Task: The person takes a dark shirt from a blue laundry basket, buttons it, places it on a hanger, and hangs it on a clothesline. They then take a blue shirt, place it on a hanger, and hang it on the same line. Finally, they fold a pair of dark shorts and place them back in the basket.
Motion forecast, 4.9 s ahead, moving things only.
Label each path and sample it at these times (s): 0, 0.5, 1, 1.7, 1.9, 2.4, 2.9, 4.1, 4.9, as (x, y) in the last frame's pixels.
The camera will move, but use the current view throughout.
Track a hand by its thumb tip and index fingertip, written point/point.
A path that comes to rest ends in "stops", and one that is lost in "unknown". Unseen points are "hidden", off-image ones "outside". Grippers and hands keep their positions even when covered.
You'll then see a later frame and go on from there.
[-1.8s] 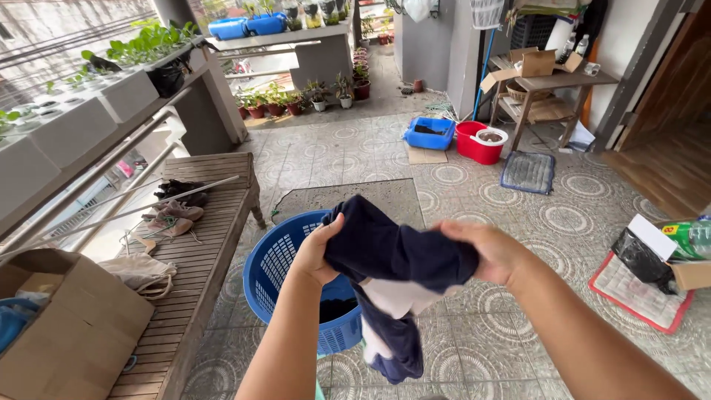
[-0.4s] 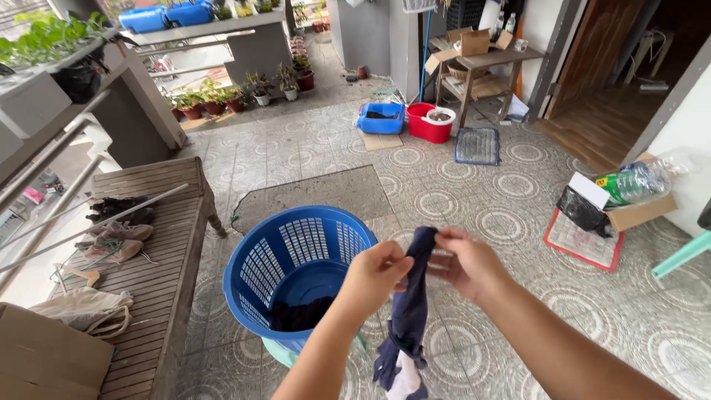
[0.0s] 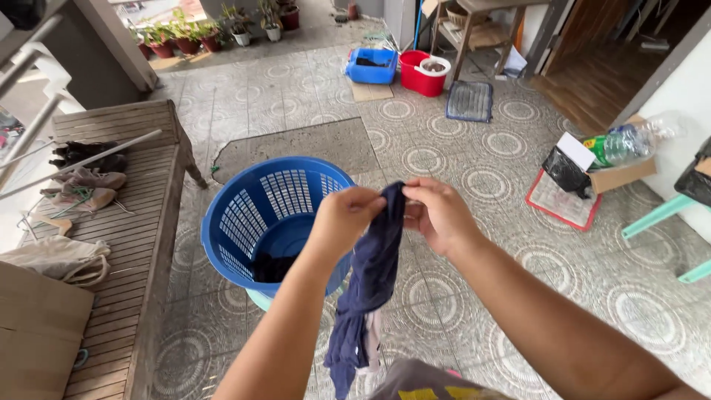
navy shirt with pale pink stripe: (367, 283) (412, 238) (418, 231) (329, 234) (291, 208) (288, 225) (373, 232) (392, 226) (401, 241)
left hand: (386, 205)/(380, 200) (433, 286)/(432, 265) (409, 211)/(405, 158) (300, 106)/(263, 2) (242, 68)/outside (117, 21)/outside (295, 181)/(265, 187) (406, 200)/(386, 184) (375, 173)/(383, 170)
right hand: (404, 189)/(404, 186) (432, 196)/(434, 191) (447, 172)/(451, 174) (363, 265)/(365, 271) (356, 264)/(360, 269) (373, 227)/(369, 227) (374, 114)/(378, 122) (423, 135)/(410, 119) (430, 199)/(422, 198)

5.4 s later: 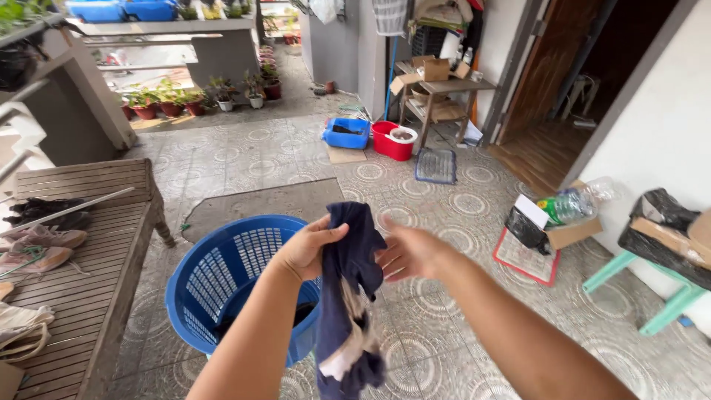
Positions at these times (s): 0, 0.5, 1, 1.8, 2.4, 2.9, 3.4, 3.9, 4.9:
navy shirt with pale pink stripe: (349, 294) (349, 252) (398, 196) (399, 259) (324, 285) (412, 292) (384, 313) (360, 302) (381, 293)
left hand: (352, 229)/(356, 218) (261, 234)/(262, 239) (360, 246)/(377, 238) (377, 177)/(368, 191) (289, 213)/(283, 216) (379, 246)/(374, 251) (416, 207)/(413, 220) (341, 219)/(343, 222) (352, 225)/(346, 216)
right hand: (383, 215)/(375, 254) (461, 120)/(464, 123) outside/(410, 7) (488, 172)/(503, 162) (413, 172)/(409, 175) (407, 197)/(404, 204) (387, 281)/(410, 271) (382, 276)/(387, 273) (434, 298)/(436, 303)

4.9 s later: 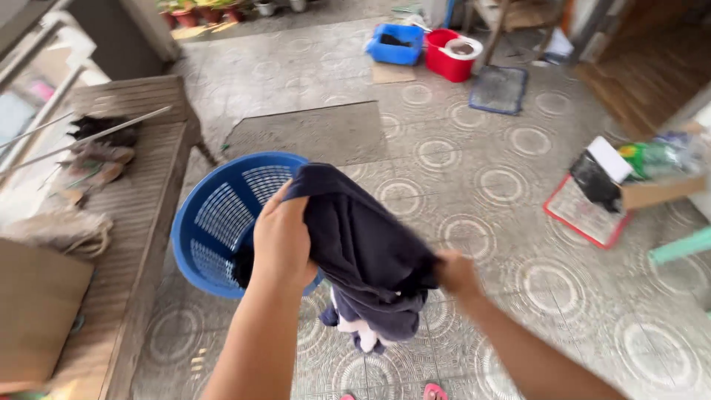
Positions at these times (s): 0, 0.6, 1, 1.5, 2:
navy shirt with pale pink stripe: (361, 256) (391, 257) (429, 246) (389, 251) (387, 199)
left hand: (308, 189)/(306, 175) (298, 303)/(295, 282) (393, 178)/(386, 180) (333, 200)/(294, 195) (118, 251)/(115, 254)
right hand: (433, 260)/(436, 264) (427, 145)/(416, 140) (440, 171)/(445, 149) (497, 205)/(503, 202) (566, 68)/(586, 51)

